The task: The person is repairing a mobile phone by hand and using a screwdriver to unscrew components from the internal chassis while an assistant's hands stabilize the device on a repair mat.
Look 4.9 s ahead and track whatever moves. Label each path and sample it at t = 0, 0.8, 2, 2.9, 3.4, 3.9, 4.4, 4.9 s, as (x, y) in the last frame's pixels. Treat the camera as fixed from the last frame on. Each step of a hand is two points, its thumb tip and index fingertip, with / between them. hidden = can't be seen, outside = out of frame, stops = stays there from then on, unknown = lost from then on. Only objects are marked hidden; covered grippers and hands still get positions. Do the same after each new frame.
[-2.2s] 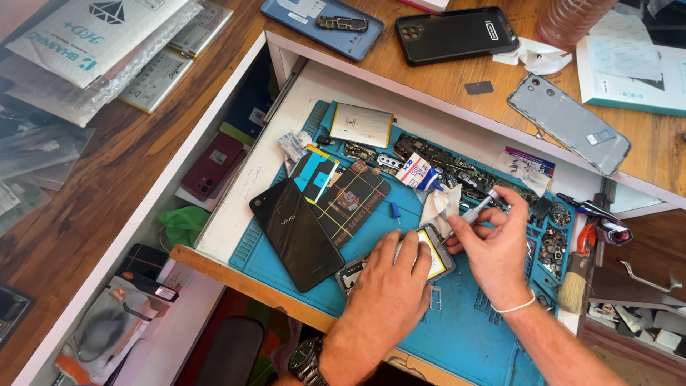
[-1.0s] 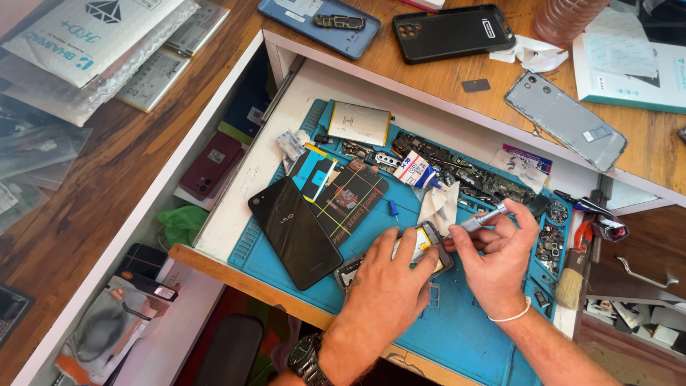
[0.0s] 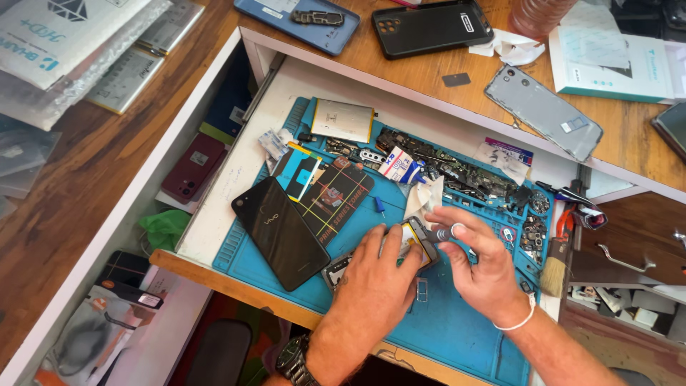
silver precision screwdriver: (442, 234) (454, 231) (442, 231) (448, 229) (443, 222) (470, 249) stops
black smartphone with working screen: (673, 129) (673, 129) (673, 129) (673, 129) (673, 129) (673, 129) outside (661, 189)
right hand: (441, 248)/(459, 232) (435, 241)/(469, 218) (439, 241)/(455, 224) (445, 240)/(464, 220) (435, 243)/(452, 200) (550, 199)/(577, 178) outside (614, 245)/outside

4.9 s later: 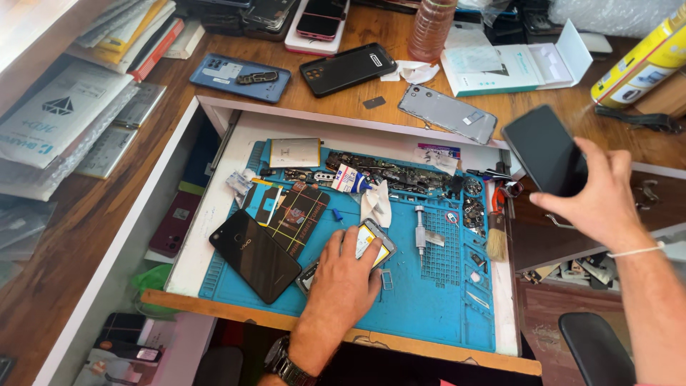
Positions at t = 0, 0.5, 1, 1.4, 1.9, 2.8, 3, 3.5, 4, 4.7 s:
black smartphone with working screen: (547, 151) (586, 125) stops
right hand: (538, 206)/(580, 143) (575, 153)/(607, 122) (617, 142)/(611, 132) (624, 148)/(613, 132) (615, 149)/(608, 131) (608, 151)/(605, 132) (609, 151)/(607, 132) (611, 151)/(607, 132) (613, 149)/(606, 132) (624, 145)/(611, 132)

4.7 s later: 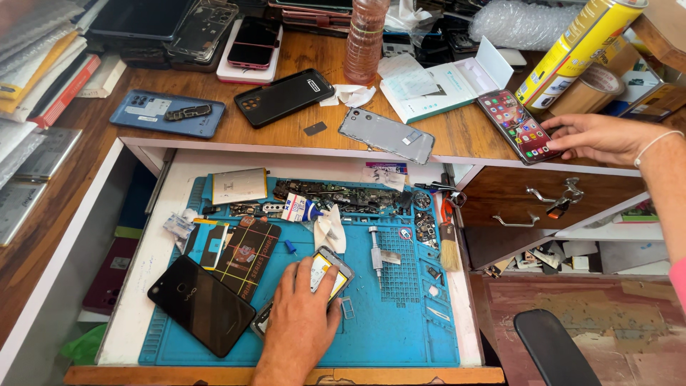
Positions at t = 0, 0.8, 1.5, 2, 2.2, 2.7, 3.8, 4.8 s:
right hand: (552, 144)/(539, 133) (548, 124)/(533, 126) (563, 124)/(556, 117) (556, 143)/(542, 125) (549, 143)/(536, 130) (546, 138)/(533, 131) (558, 147)/(547, 149) (555, 129)/(551, 110)

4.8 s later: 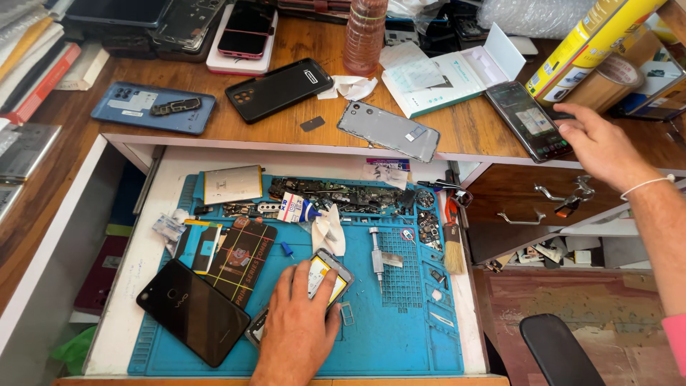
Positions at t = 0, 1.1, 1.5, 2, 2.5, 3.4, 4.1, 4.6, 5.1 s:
right hand: (565, 128)/(562, 107) (571, 137)/(569, 110) (565, 133)/(554, 118) (538, 137)/(535, 120) (555, 119)/(540, 99) (548, 123)/(533, 97) (568, 126)/(565, 104) (565, 132)/(557, 102) (553, 145)/(555, 120)

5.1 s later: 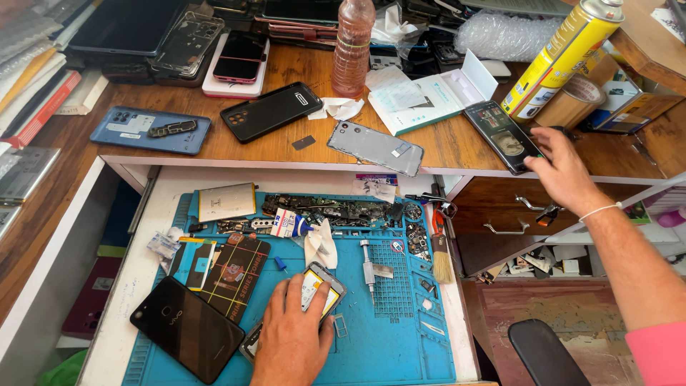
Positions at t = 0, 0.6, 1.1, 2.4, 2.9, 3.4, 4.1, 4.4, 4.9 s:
silver precision screwdriver: (368, 269) (368, 269) (368, 269) (368, 269) (369, 265) (370, 262) (363, 256) (367, 248) (330, 226)
left hand: (329, 322)/(327, 279) (330, 322)/(328, 279) (328, 325)/(326, 282) (328, 327)/(326, 284) (329, 322)/(323, 284) (303, 306)/(293, 285) (316, 323)/(304, 279) stops
right hand: (532, 158)/(532, 135) (506, 175)/(540, 135) (509, 179)/(542, 131) (508, 177)/(548, 128) (417, 227)/(415, 214) (369, 272)/(357, 234) (365, 275)/(368, 223) (365, 262)/(372, 214) (323, 240)/(335, 197)

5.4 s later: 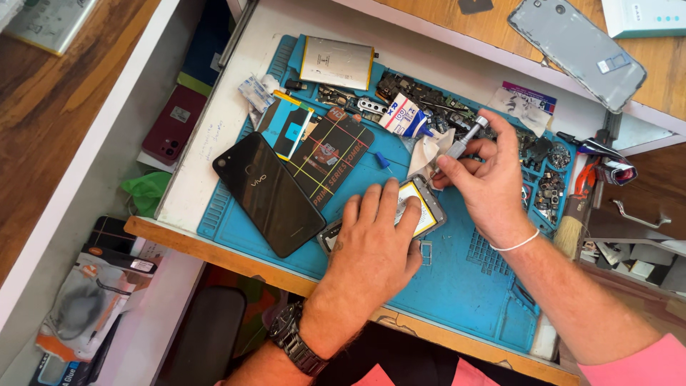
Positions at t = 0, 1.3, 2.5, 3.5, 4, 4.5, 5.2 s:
silver precision screwdriver: (459, 147) (460, 149) (466, 153) (445, 172) (445, 175) (445, 170) (436, 177)
left hand: (414, 245)/(411, 198) (413, 245)/(412, 200) (434, 246)/(413, 185) (422, 243)/(404, 190) stops
right hand: (443, 161)/(480, 113) (446, 161)/(483, 116) (447, 166)/(498, 117) (434, 188)/(463, 156) (424, 190)/(453, 158) (443, 181)/(455, 152) (426, 194)/(450, 157)

